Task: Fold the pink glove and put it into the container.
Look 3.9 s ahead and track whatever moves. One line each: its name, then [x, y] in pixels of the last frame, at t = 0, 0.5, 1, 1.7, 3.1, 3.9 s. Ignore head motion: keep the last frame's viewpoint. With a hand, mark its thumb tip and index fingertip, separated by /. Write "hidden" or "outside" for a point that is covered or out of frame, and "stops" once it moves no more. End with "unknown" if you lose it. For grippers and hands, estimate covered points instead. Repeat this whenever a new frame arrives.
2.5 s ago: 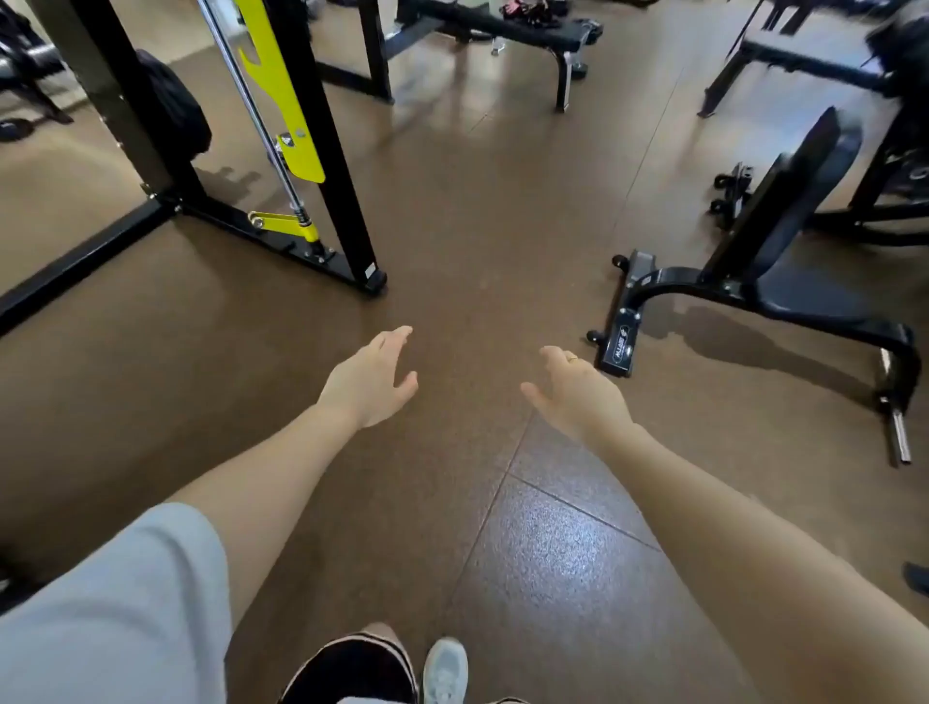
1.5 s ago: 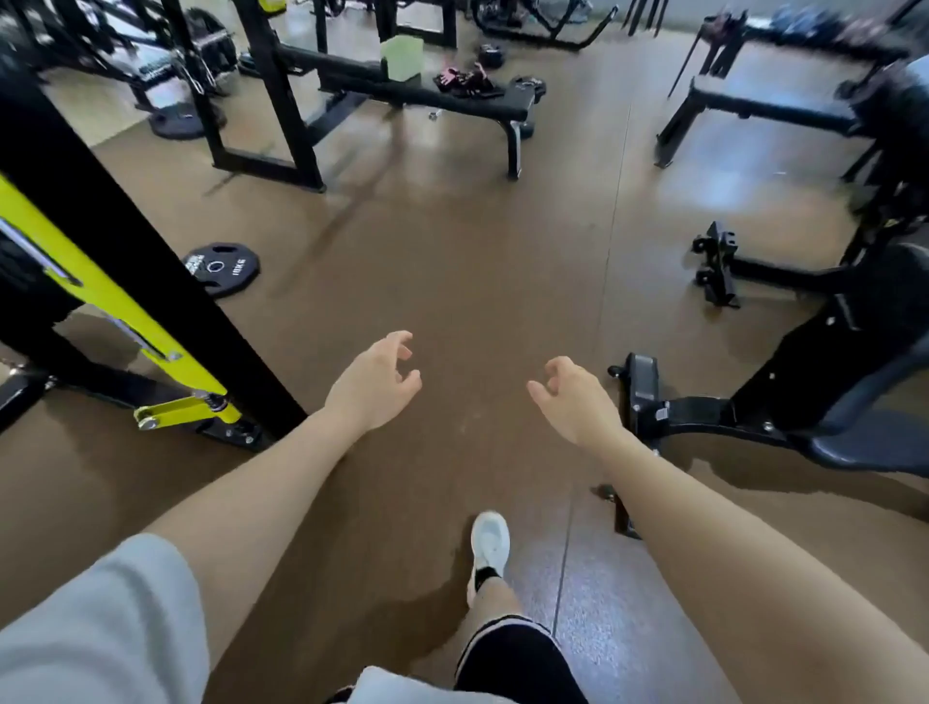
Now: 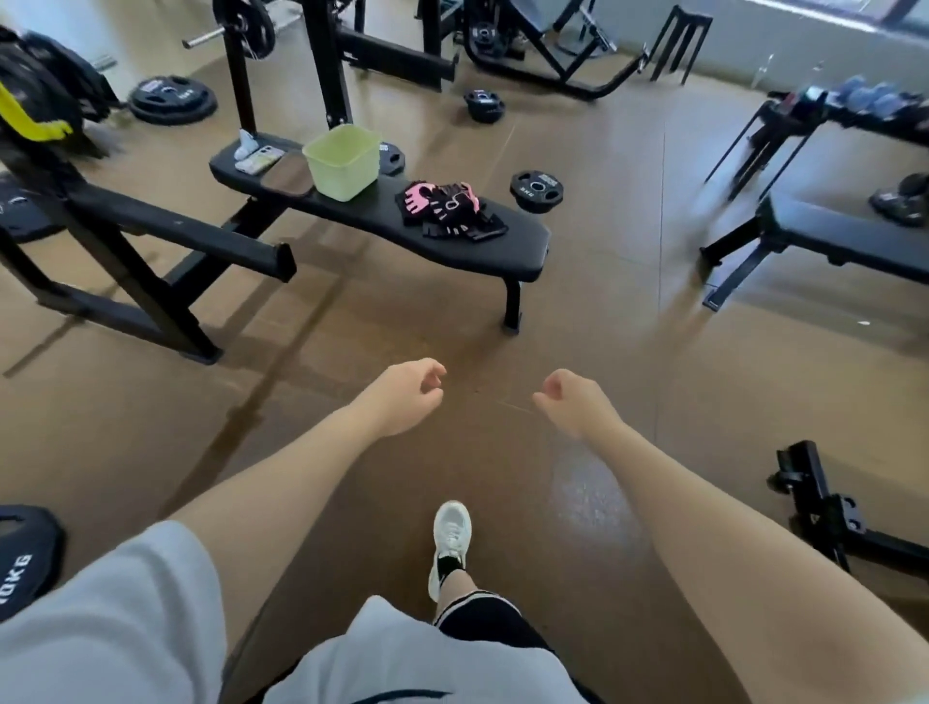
pink fingerless glove: hidden hidden [474, 200] [474, 200] [491, 159] [491, 202]
left hand: [438, 388]/[443, 372] [364, 204]/[364, 203] [376, 129]/[377, 134] [433, 117]/[435, 125] [477, 156]/[472, 156] [447, 163]/[448, 162]
right hand: [536, 394]/[545, 389] [441, 208]/[445, 213] [450, 139]/[455, 149] [487, 126]/[490, 135] [487, 146]/[482, 141] [496, 181]/[497, 189]

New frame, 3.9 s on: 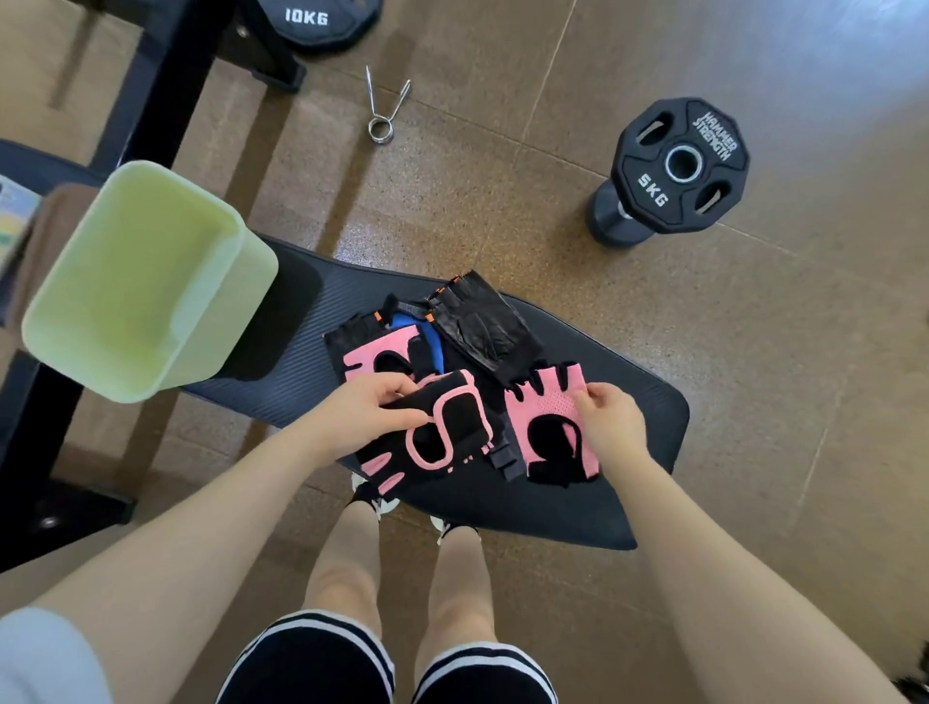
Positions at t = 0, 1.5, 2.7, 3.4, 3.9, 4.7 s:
black glove with pink trim: [433, 431] [300, 374] [335, 338] [344, 339] [382, 383] [373, 402]
black glove with pink trim: hidden [455, 442] [455, 442] [455, 442] [455, 442] [457, 370]
pink fingerless glove: [552, 424] [526, 441] stops
pink fingerless glove: [386, 357] [371, 365] hidden hidden [512, 419] [398, 458]
left hand: [426, 419]/[426, 414] [248, 350]/[259, 327] [284, 271]/[276, 261] [255, 350]/[274, 378] [361, 357]/[356, 348] [334, 375]/[329, 364]
right hand: [573, 389]/[572, 399] [414, 363]/[438, 335] [339, 284]/[359, 250] [477, 449]/[438, 469] [512, 430]/[504, 425] [473, 356]/[469, 346]

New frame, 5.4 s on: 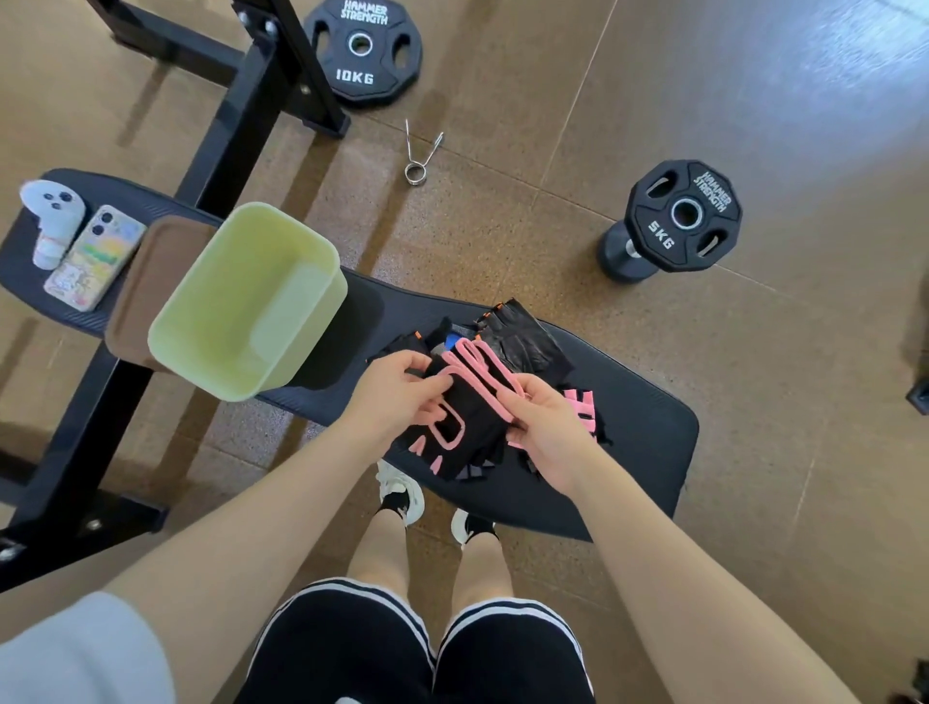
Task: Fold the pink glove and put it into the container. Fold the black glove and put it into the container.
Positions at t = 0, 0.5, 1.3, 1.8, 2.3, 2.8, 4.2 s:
black glove with pink trim: [457, 414] [466, 417] [480, 392] [325, 334] [284, 322] [289, 312] [265, 302]
black glove with pink trim: [488, 380] [487, 390] [491, 394] [301, 310] [254, 305] [257, 296] hidden
left hand: [451, 378]/[443, 366] [431, 359]/[444, 366] [430, 364]/[449, 332] [256, 295]/[252, 276] [218, 317]/[230, 316] [238, 311]/[234, 311] [544, 431]/[536, 372]
right hand: [495, 392]/[486, 386] [504, 377]/[495, 381] [496, 379]/[479, 360] [338, 299]/[325, 282] [260, 268]/[272, 263] [257, 259]/[262, 254] [583, 426]/[579, 435]

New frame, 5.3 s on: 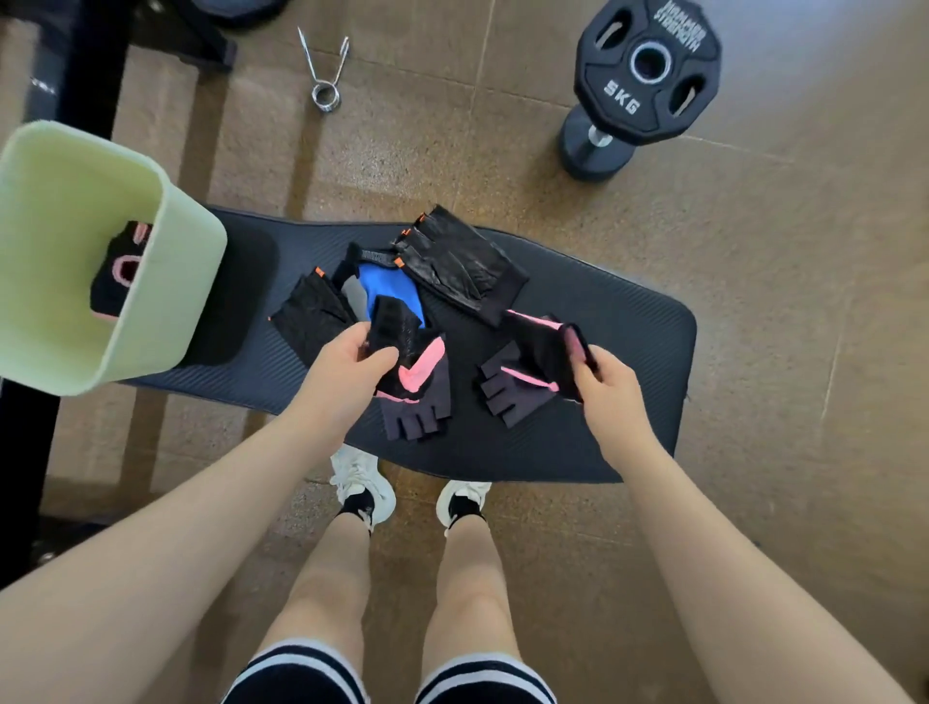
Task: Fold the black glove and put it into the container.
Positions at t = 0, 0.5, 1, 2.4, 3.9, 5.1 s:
pink fingerless glove: [408, 356] [439, 342] [433, 334] [95, 281] hidden hidden
pink fingerless glove: [546, 353] [501, 324] [452, 333] [63, 274] [106, 268] [106, 268]
gray-black fingerless glove: [417, 408] [417, 408] [417, 408] [417, 408] [417, 408] [478, 361]
gray-black fingerless glove: [511, 389] [511, 389] [511, 389] [511, 389] [511, 389] [568, 382]
left hand: [394, 350]/[411, 337] [441, 327]/[462, 320] [425, 324]/[454, 321] [16, 293]/[25, 317] [402, 368]/[411, 342] [435, 370]/[480, 404]
right hand: [570, 350]/[556, 359] [521, 327]/[482, 297] [409, 397]/[409, 347] [55, 227]/[57, 222] [566, 379]/[587, 350] [595, 378]/[547, 386]

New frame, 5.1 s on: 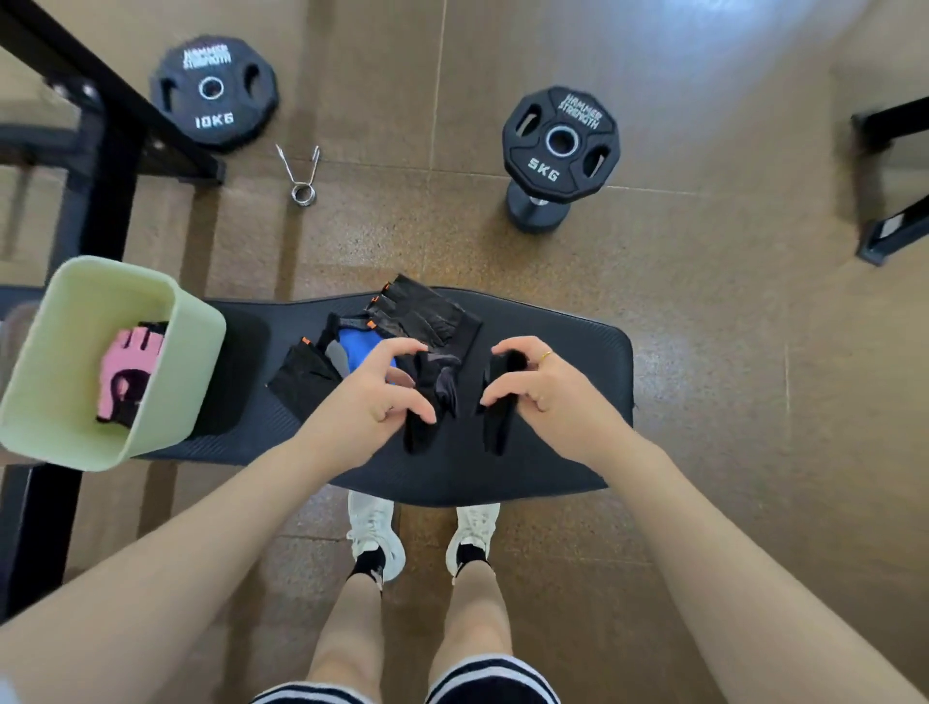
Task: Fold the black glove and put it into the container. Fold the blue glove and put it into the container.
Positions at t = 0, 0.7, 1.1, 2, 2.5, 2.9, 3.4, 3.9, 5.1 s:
gray-black fingerless glove: [431, 392] [415, 451] [340, 438] [140, 373] stops
gray-black fingerless glove: [501, 399] [446, 453] [346, 443] [140, 373] stops
blue and gray glove: [356, 347] [356, 347] [356, 347] [356, 347] [356, 347] [356, 347] [351, 378] [326, 427] [283, 375]
blue and gray glove: hidden hidden hidden hidden hidden hidden hidden [308, 371] [257, 383]
left hand: [396, 403]/[433, 424] [407, 416]/[423, 409] [332, 427]/[313, 393] [89, 398]/[98, 401] [119, 359]/[136, 345] [316, 405]/[309, 371] [297, 430]/[263, 402] [284, 397]/[306, 406] [233, 362]/[237, 346]
right hand: [519, 393]/[483, 404] [432, 427]/[441, 420] [315, 415]/[338, 370] [143, 338]/[164, 316] [209, 283]/[204, 288] [367, 334]/[363, 324] [344, 347]/[343, 332] [307, 426]/[299, 407] [260, 369]/[256, 356]

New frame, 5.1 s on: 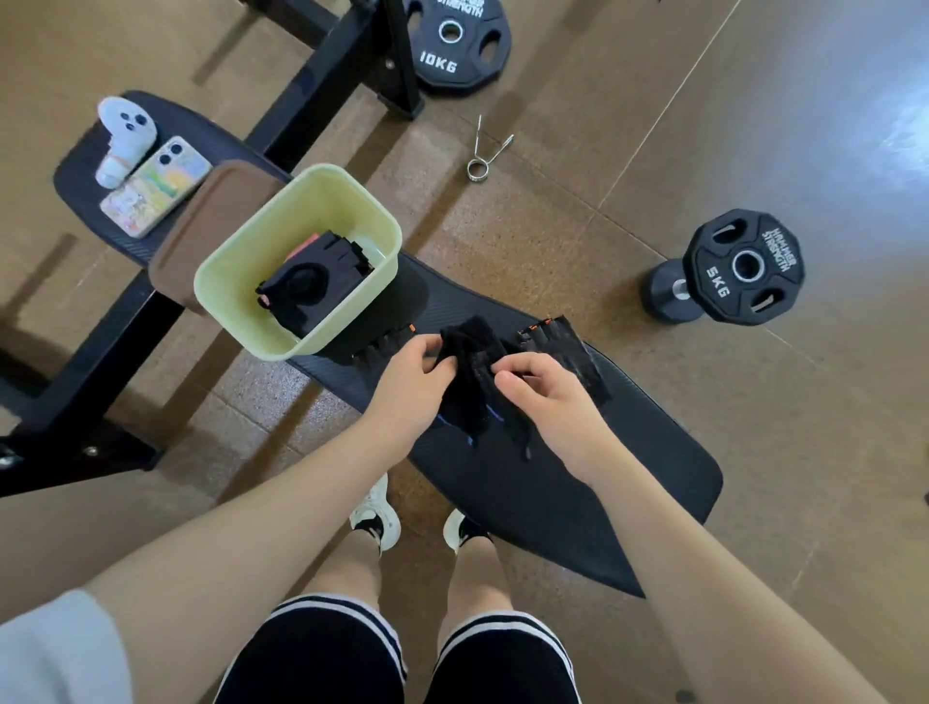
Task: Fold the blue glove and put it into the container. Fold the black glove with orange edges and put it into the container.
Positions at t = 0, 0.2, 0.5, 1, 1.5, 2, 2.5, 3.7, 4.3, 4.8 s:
blue and gray glove: [501, 395] [545, 387] [551, 383] [510, 424] [539, 431] [540, 420] [388, 315] [310, 275] stops
blue and gray glove: [462, 380] [455, 380] [479, 392] [489, 411] [505, 418] [527, 411] [383, 307] [306, 277] stops
black glove with orange edges: [380, 353] [380, 353] [380, 353] [380, 353] [380, 353] [380, 353] [380, 353] [380, 353] [380, 353] [482, 369]
left hand: [457, 355]/[458, 339] [452, 355]/[441, 338] [471, 379]/[466, 361] [482, 395]/[505, 377] [497, 394]/[525, 375] [517, 392]/[519, 346] [353, 284]/[365, 258] [308, 303]/[313, 290] [373, 392]/[381, 376] [462, 389]/[463, 380]
right hand: [490, 383]/[494, 370] [558, 380]/[571, 353] [523, 396]/[525, 382] [530, 405]/[535, 350] [554, 418]/[543, 405] [536, 368]/[547, 351] [421, 307]/[406, 288] [387, 214]/[373, 211] [421, 399]/[438, 395] [487, 393]/[485, 390]

